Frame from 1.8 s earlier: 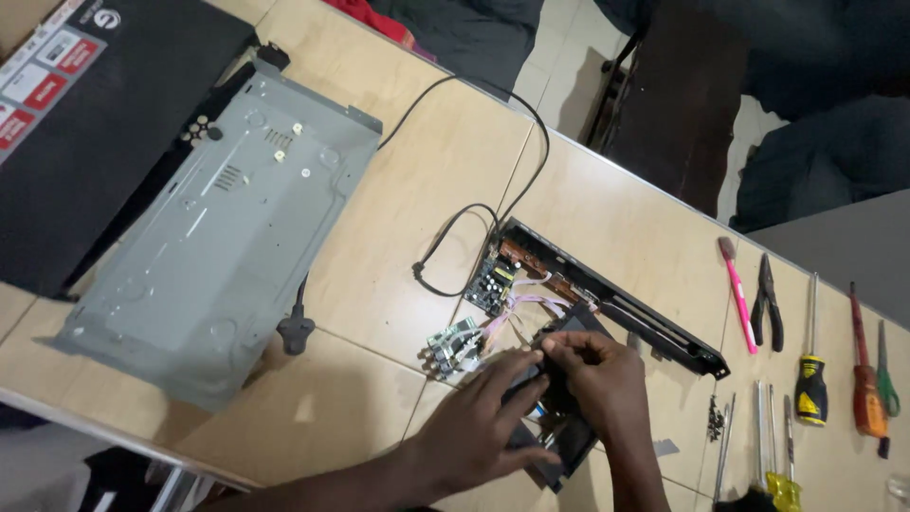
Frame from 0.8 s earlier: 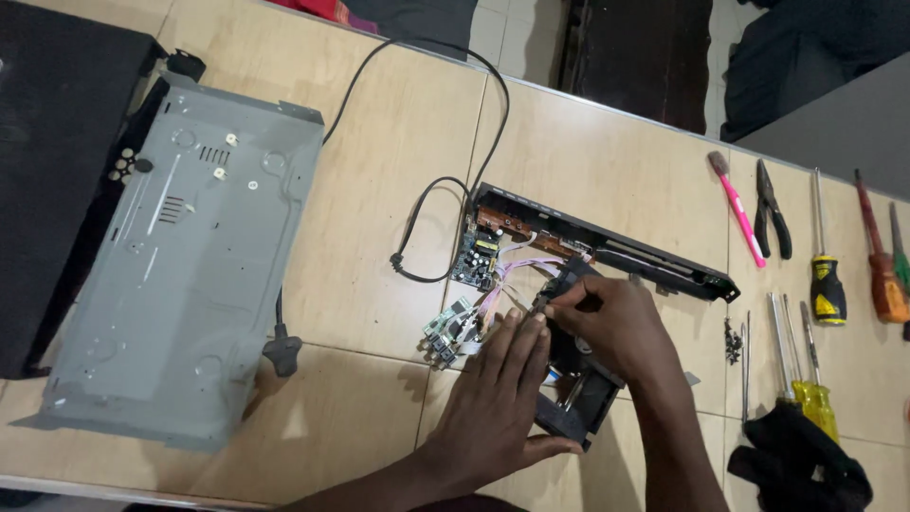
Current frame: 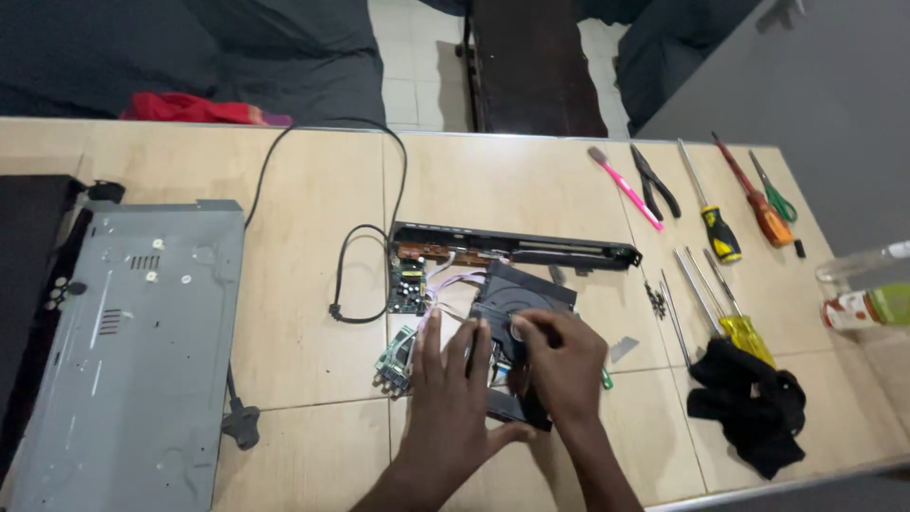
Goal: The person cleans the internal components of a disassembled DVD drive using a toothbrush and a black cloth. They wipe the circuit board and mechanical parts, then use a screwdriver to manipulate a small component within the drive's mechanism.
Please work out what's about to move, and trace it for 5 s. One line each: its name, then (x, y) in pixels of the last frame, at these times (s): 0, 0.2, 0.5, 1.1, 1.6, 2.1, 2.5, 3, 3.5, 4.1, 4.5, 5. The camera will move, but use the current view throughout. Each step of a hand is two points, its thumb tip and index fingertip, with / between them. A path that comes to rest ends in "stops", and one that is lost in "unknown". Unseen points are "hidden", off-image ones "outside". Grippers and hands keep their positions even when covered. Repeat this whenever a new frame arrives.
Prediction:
small gray utility blade: (623, 348) (623, 348) (623, 348) (623, 348) (632, 353) (631, 344) (627, 343) (625, 344) (586, 354) (522, 371) (518, 376) (512, 374)
left hand: (536, 436)/(483, 327) (535, 405)/(480, 322) (482, 350)/(493, 316) (492, 360)/(489, 320) (479, 356)/(482, 329) (473, 446)/(477, 423) (527, 482)/(534, 454) (507, 439)/(504, 427) (511, 420)/(516, 408) (475, 442)/(511, 401) (500, 424)/(507, 392) (493, 417)/(505, 388)
right hand: (518, 320)/(516, 318) (581, 354)/(581, 353) (623, 403)/(626, 403) (633, 363)/(641, 334) (626, 357)/(641, 351) (638, 359)/(641, 343) (640, 347)/(640, 346) (637, 356)/(646, 351) (569, 396)/(570, 394) (533, 380)/(531, 368) (529, 381)/(530, 373) (525, 384)/(521, 376)

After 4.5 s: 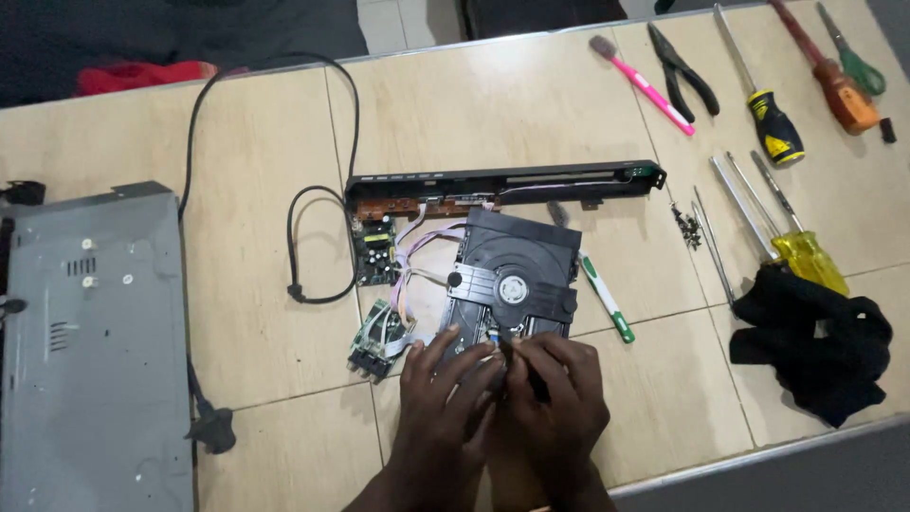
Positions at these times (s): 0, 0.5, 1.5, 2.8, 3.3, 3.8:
right hand: (519, 352)/(520, 343) (516, 355)/(509, 347) (528, 348)/(524, 344) (531, 341)/(518, 334) stops

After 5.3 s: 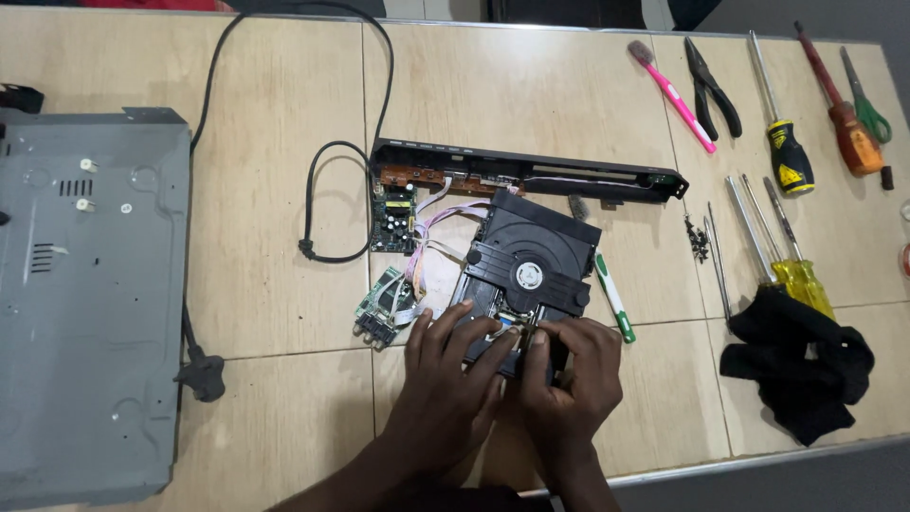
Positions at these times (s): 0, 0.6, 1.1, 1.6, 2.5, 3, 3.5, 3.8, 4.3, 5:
black DVD drive mechanism: (525, 286) (523, 277) (523, 277) (523, 277) (519, 269) (516, 269) (522, 273) (522, 277) (512, 273) (511, 265)
small gray utility blade: hidden hidden hidden hidden (527, 317) (566, 313) (605, 327) (612, 327) (602, 326) (602, 326)
left hand: (498, 380)/(515, 334) (520, 395)/(526, 357) unknown
right hand: (547, 331)/(544, 326) (566, 347)/(566, 340) (545, 332)/(550, 331) (555, 319)/(557, 313) (543, 317)/(548, 322) (586, 322)/(578, 330) (619, 333)/(619, 358) (611, 323)/(625, 360) (585, 338)/(557, 328) (539, 324)/(523, 320)

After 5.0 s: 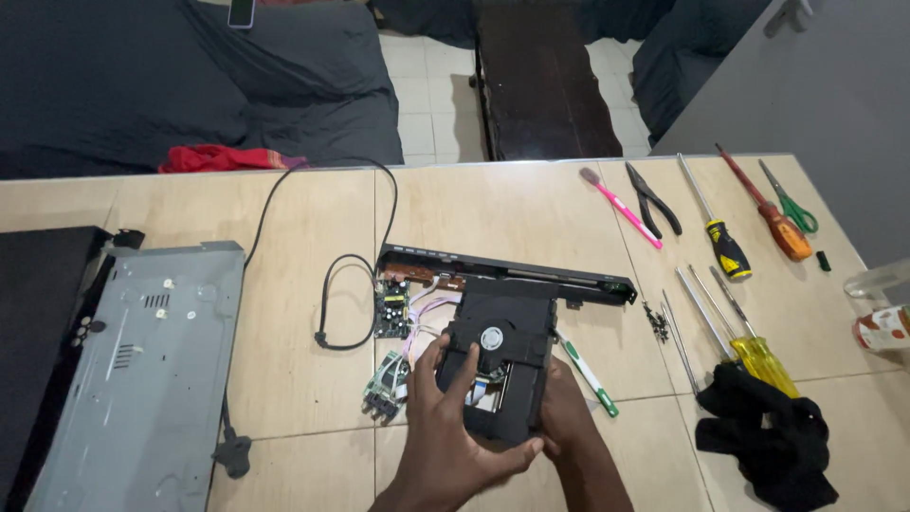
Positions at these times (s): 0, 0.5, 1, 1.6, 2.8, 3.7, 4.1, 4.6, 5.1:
black DVD drive mechanism: (499, 357) (500, 356) (498, 355) (494, 352) (405, 346) stops
left hand: (537, 444)/(478, 345) (536, 445)/(477, 346) (531, 446)/(475, 346) (518, 450)/(473, 340) (327, 408)/(386, 378) (333, 407)/(387, 369) (339, 406)/(395, 369) stops
right hand: (531, 412)/(518, 410) (564, 427)/(556, 429) (551, 396)/(547, 401) (514, 350)/(505, 360) (424, 385)/(437, 376) (428, 384)/(440, 379) (426, 383)/(438, 381) (432, 382)/(442, 380) (434, 386)/(441, 371)

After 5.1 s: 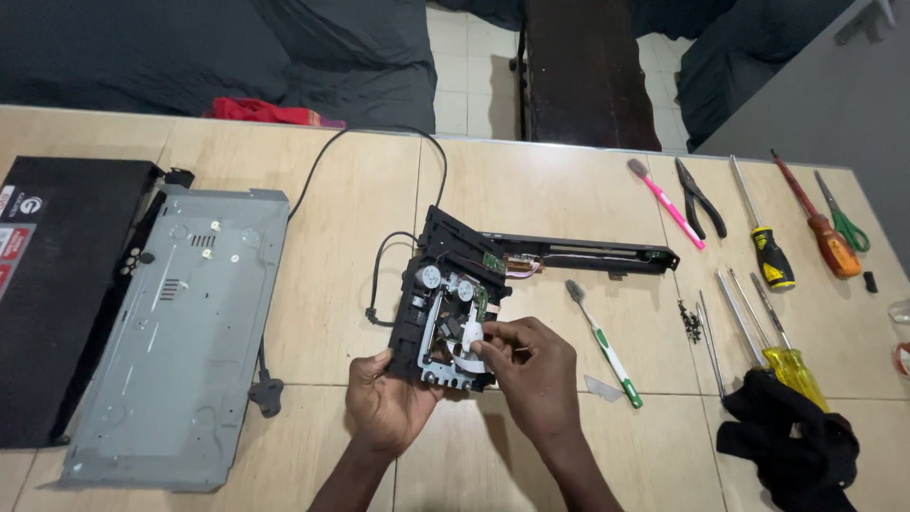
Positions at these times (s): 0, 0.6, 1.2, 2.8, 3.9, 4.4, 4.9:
left hand: (382, 351)/(432, 320) (387, 356)/(429, 315) (391, 360)/(433, 320) stops

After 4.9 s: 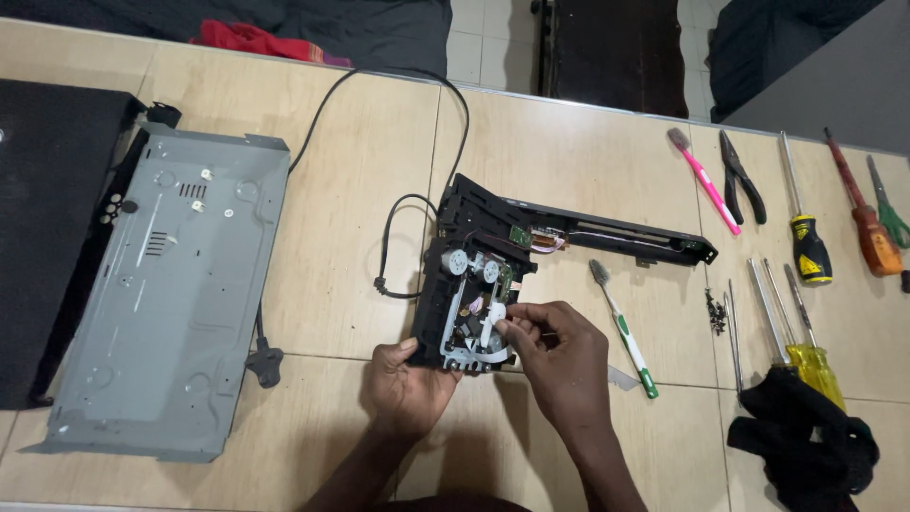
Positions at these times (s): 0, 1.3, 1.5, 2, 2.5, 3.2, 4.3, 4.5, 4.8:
black DVD drive mechanism: (476, 280) (477, 280) (476, 281) (483, 274) (543, 298) (556, 311) (554, 341) (550, 341) (549, 332)
small gray utility blade: (623, 378) (623, 378) (623, 378) (623, 378) (623, 378) hidden (625, 365) (637, 359) (649, 339)
left hand: (410, 340)/(451, 301) (411, 342)/(446, 297) (413, 341)/(449, 300) (446, 341)/(468, 290) (544, 370)/(534, 279) (564, 397)/(555, 292) (578, 442)/(558, 339) (575, 464)/(557, 337) (562, 441)/(555, 332)
right hand: (502, 325)/(505, 316) (505, 318)/(506, 316) (494, 323)/(503, 316) (503, 321)/(521, 280) (583, 301)/(547, 279) (585, 339)/(573, 317) (630, 378)/(641, 368) (639, 367)/(651, 358) (648, 347)/(655, 348)

